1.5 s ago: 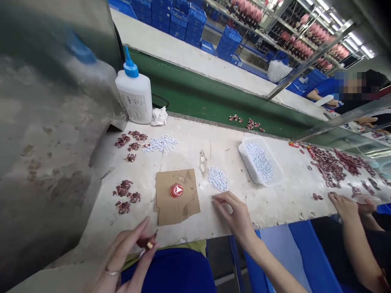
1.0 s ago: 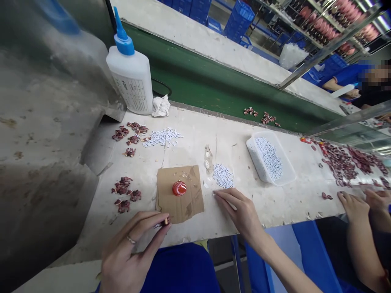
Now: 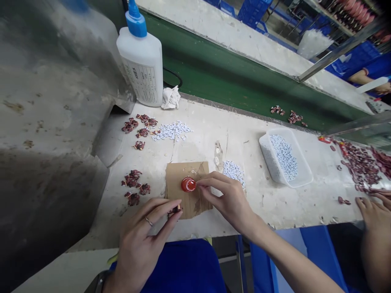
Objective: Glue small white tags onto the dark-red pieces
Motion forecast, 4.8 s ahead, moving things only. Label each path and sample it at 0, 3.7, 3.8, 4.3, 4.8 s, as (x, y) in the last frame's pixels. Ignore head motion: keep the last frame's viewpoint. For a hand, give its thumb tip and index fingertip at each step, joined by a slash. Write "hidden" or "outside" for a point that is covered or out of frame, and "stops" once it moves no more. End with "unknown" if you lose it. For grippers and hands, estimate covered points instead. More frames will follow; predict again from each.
dark-red piece: (175, 210) (226, 127) stops
dark-red piece: hidden (178, 231) (180, 223) (174, 211) (168, 207)
small white tag: hidden hidden hidden (215, 183) (200, 187)
left hand: (178, 211)/(182, 204) (172, 232)/(181, 227) (173, 225)/(182, 219) (170, 213)/(178, 206) (168, 210)/(168, 200)
right hand: (202, 187)/(195, 188) (229, 185)/(221, 185) (230, 187)/(223, 185) (223, 189)/(215, 189) (204, 187)/(201, 190)

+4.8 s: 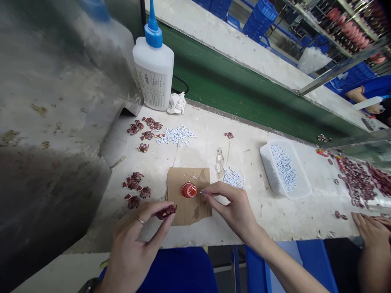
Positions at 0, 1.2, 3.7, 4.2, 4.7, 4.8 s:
dark-red piece: (167, 212) (186, 222) (233, 146) stops
dark-red piece: hidden hidden hidden hidden (150, 241) (166, 226)
small white tag: (201, 193) (196, 219) hidden hidden hidden hidden
small white tag: hidden hidden hidden (226, 200) (211, 196) (208, 195)
left hand: (169, 215)/(170, 205) (185, 223)/(189, 217) unknown
right hand: (205, 194)/(202, 196) (200, 221)/(197, 224) (235, 206)/(223, 202) (229, 203)/(226, 204) (215, 198)/(212, 197) (211, 196)/(208, 196)

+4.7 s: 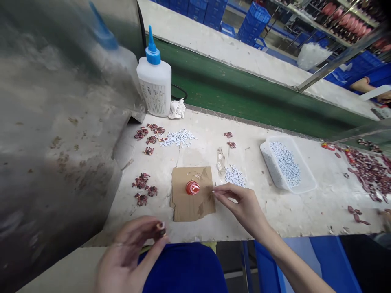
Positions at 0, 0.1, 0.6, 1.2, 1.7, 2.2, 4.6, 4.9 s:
dark-red piece: (159, 231) (172, 218) (173, 209) (183, 209) (193, 212) (194, 211) (234, 137) (234, 137)
small white tag: (213, 192) (210, 191) (200, 187) (204, 199) (198, 212) hidden hidden hidden
left hand: (166, 234)/(161, 221) (173, 226)/(171, 213) (179, 211)/(173, 209) (183, 215)/(181, 210) (189, 218)/(191, 215) (192, 219)/(190, 216) unknown
right hand: (217, 193)/(214, 193) (213, 192)/(210, 192) (207, 190)/(201, 190) (208, 200)/(204, 201) (205, 216)/(199, 216) (206, 219)/(195, 216) (236, 159)/(234, 165) (233, 166)/(229, 170)

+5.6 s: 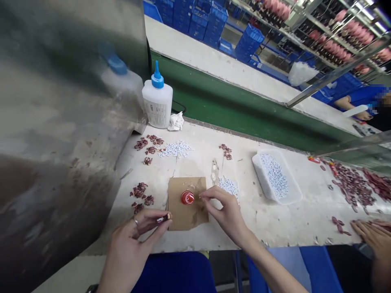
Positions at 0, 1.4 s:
dark-red piece: (164, 217) (178, 231)
small white tag: (199, 197) (185, 231)
left hand: (168, 222)/(165, 219) (179, 234)/(179, 230)
right hand: (204, 199)/(201, 200) (190, 235)/(183, 234)

